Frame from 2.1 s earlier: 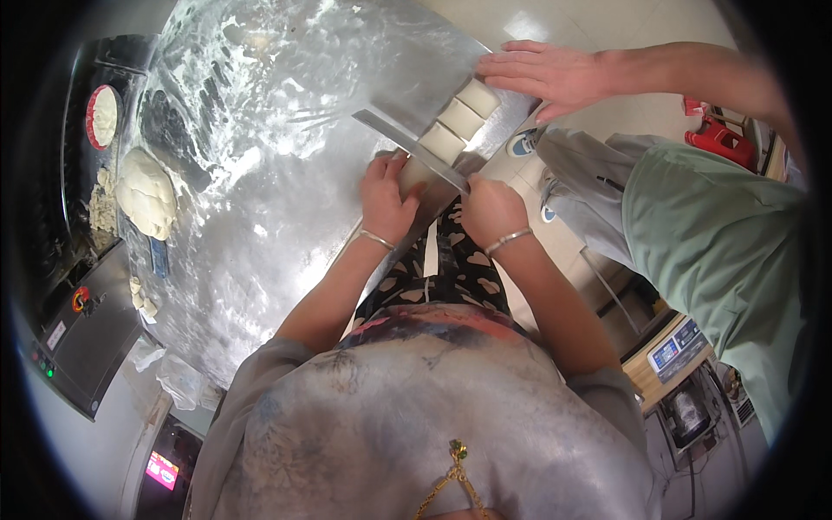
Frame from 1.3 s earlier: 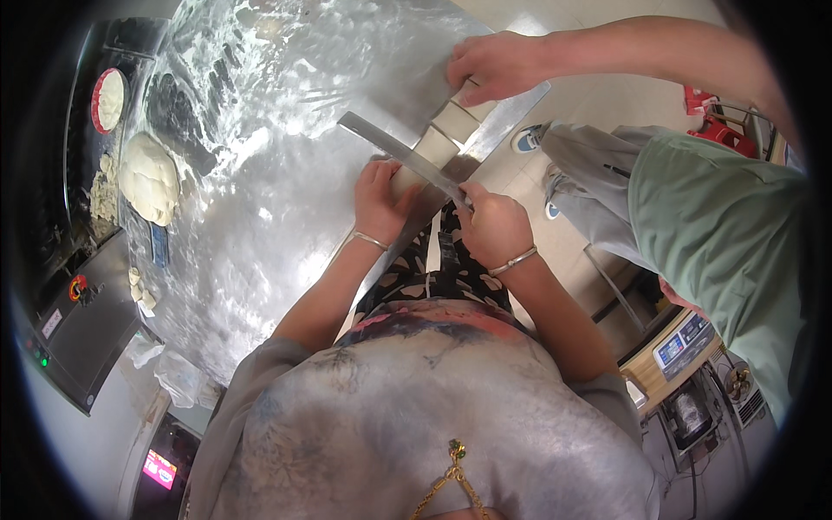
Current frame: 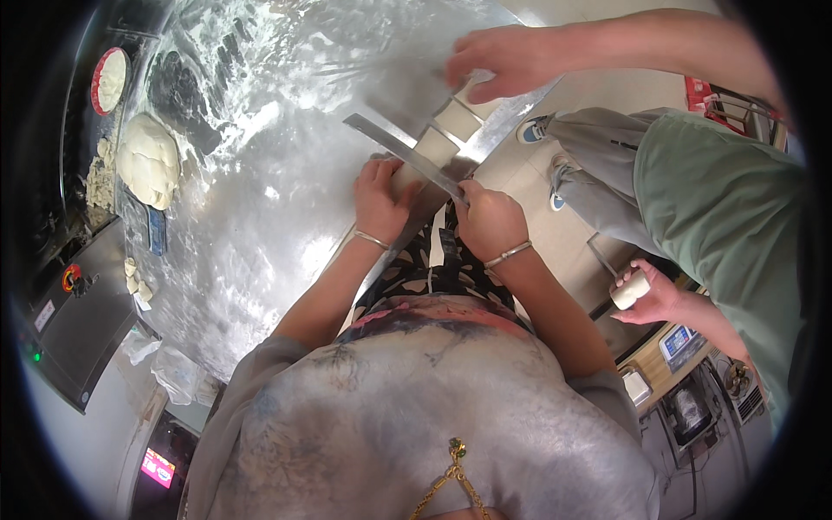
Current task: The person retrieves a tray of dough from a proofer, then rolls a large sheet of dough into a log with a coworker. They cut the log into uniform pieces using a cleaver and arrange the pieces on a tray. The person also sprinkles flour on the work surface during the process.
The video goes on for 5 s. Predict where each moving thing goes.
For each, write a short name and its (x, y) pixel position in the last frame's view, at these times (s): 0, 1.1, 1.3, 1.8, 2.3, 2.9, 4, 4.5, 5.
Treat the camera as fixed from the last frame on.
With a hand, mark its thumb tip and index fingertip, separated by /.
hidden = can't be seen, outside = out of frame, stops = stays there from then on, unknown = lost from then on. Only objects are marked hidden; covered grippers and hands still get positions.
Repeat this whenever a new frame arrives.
steel cleaver: (395, 147) (368, 172) (372, 169) (369, 156) (353, 195) (360, 180) (393, 144) (343, 168) (354, 184)
cut piece of white dough: hidden hidden hidden hidden hidden (402, 182) (148, 220) (155, 208) (151, 207)
left hand: (416, 186)/(401, 164) (397, 207)/(384, 187) (398, 206)/(385, 185) (400, 203)/(387, 175) (386, 227)/(370, 206) (387, 224)/(372, 195) (154, 217)/(141, 224) (146, 238)/(144, 245) (150, 206)/(141, 216)
right hand: (459, 204)/(466, 195) (438, 229)/(448, 222) (439, 224)/(447, 218) (432, 204)/(436, 201) (421, 254)/(426, 236) (420, 230)/(426, 224) (425, 213)/(436, 219) (378, 228)/(392, 225) (385, 242)/(396, 240)

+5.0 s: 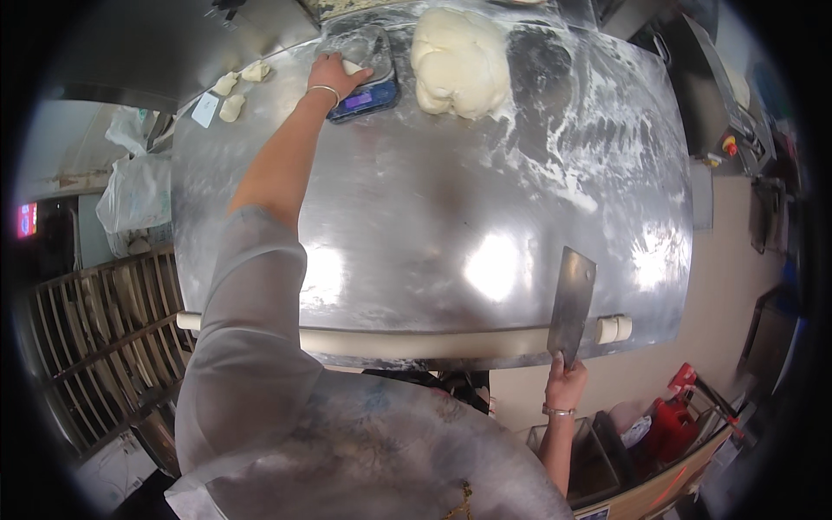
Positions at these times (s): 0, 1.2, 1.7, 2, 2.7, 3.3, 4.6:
steel cleaver: (571, 300) (584, 337) (555, 310) (552, 311) (540, 314) (528, 294) (514, 301)
cut piece of white dough: (352, 69) (572, 319) stops
left hand: (365, 70)/(336, 59) (553, 324)/(566, 292) (524, 339)/(531, 319) (524, 339)/(535, 316) (502, 339)/(518, 315) (507, 338)/(524, 313) (488, 341)/(503, 317)
right hand: (558, 353)/(557, 356) (569, 392)/(571, 383) (548, 373)/(553, 368) (546, 372)/(550, 370) (539, 384)/(545, 375) (524, 357)/(526, 356) (509, 359)/(512, 357)

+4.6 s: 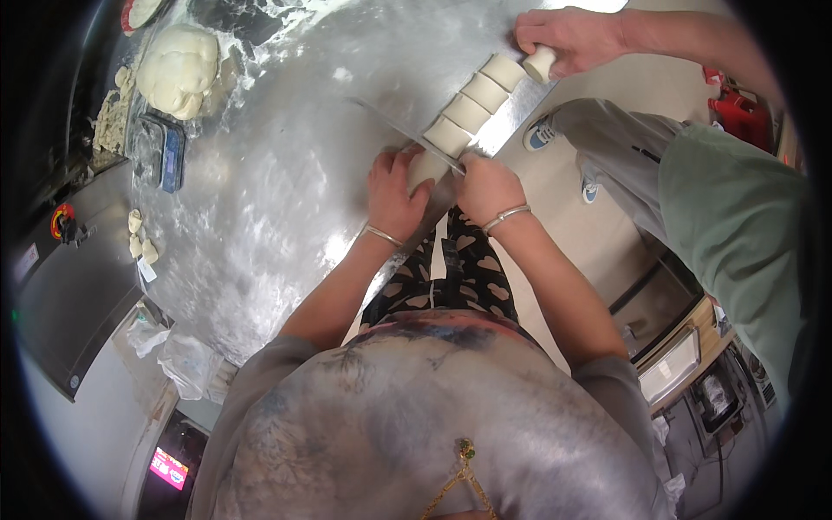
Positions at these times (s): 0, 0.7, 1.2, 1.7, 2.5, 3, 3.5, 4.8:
steel cleaver: (400, 129) (390, 164) (389, 150) (365, 190) (366, 178) (345, 214) (358, 198) (338, 212)
left hand: (427, 183)/(412, 151) (412, 208)/(395, 180) (413, 202)/(397, 172) (400, 225)/(382, 202) (394, 228)/(373, 196) (386, 242)/(369, 220) (386, 238)/(370, 213) (373, 252)/(359, 227)
right hand: (461, 179)/(466, 174) (459, 225)/(461, 209) (445, 196)/(452, 191) (438, 249)/(444, 231) (428, 225)/(434, 213) (421, 267)/(424, 249) (419, 247)/(426, 240) (397, 252)/(403, 250)

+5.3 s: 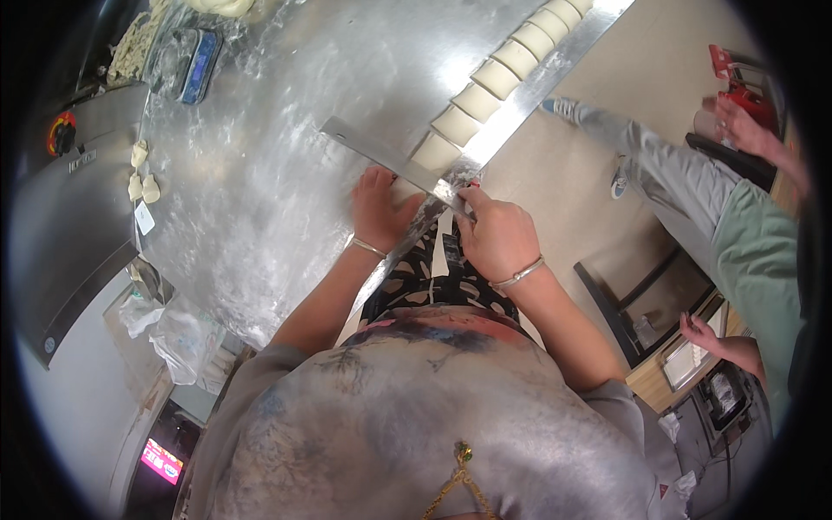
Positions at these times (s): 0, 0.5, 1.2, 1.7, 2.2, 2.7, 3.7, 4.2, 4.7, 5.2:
steel cleaver: (382, 153) (393, 149) (368, 179) (378, 168) (343, 188) (370, 200) (335, 228) (354, 215) (355, 204) (330, 239)
left hand: (417, 197)/(399, 173) (418, 195)/(402, 166) (402, 217)/(383, 194) (403, 211)/(386, 184) (392, 228)/(372, 200) (390, 234)/(373, 210) (377, 248)/(359, 228) (379, 248)/(361, 227) (380, 245)/(367, 215) (367, 263)/(350, 241)
right hand: (461, 216)/(469, 205) (457, 204)/(464, 196) (444, 240)/(447, 223) (442, 218)/(447, 215) (427, 248)/(430, 232) (428, 253)/(436, 244) (412, 276)/(414, 261) (414, 267)/(420, 255) (401, 246)/(409, 243) (397, 292)/(398, 276)

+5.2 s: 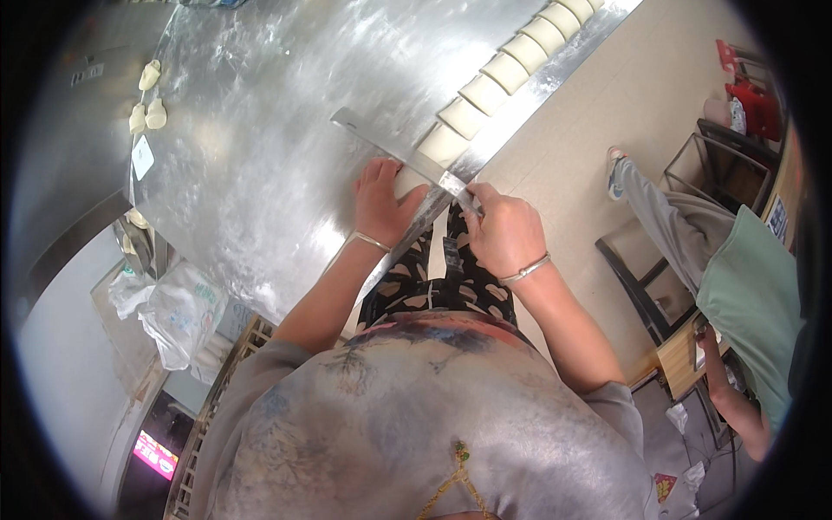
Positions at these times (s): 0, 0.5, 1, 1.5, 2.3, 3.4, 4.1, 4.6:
steel cleaver: (390, 146) (398, 134) (358, 164) (387, 165) (354, 195) (333, 209) (350, 194) (319, 235)
left hand: (421, 192)/(403, 164) (423, 186)/(409, 156) (406, 207)/(387, 176) (406, 210)/(389, 183) (389, 229)/(373, 203) (377, 242)/(361, 213) (376, 240)/(361, 215) (362, 258)/(344, 235)
right hand: (472, 212)/(473, 194) (461, 189)/(465, 186) (450, 229)/(450, 209) (451, 223)/(460, 216) (433, 257)/(434, 239) (413, 270)/(414, 253) (408, 244)/(414, 242) (399, 285)/(399, 269)

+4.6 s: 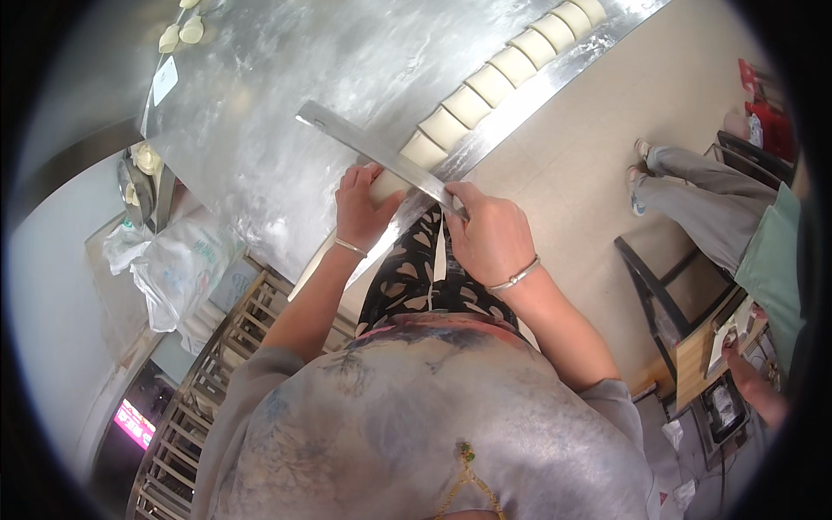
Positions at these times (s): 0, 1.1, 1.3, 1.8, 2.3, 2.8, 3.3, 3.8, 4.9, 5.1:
steel cleaver: (365, 144) (379, 137) (381, 135) (358, 172) (361, 156) (332, 194) (357, 188) (327, 196) (332, 198) (319, 224)
left hand: (399, 196)/(382, 168) (400, 191)/(389, 158) (402, 193)/(394, 157) (384, 214)/(370, 187) (386, 208)/(374, 177) (370, 229)/(355, 205) (371, 227)/(357, 202) (363, 236)/(349, 206) (353, 253)/(334, 224) (337, 273)/(314, 248)
right hand: (452, 213)/(453, 196) (439, 196)/(444, 193) (432, 186)/(438, 183) (425, 236)/(427, 220) (419, 213)/(425, 209) (404, 259)/(406, 243) (407, 243)/(414, 236) (390, 256)/(397, 247) (383, 243)/(390, 239) (378, 272)/(384, 262)

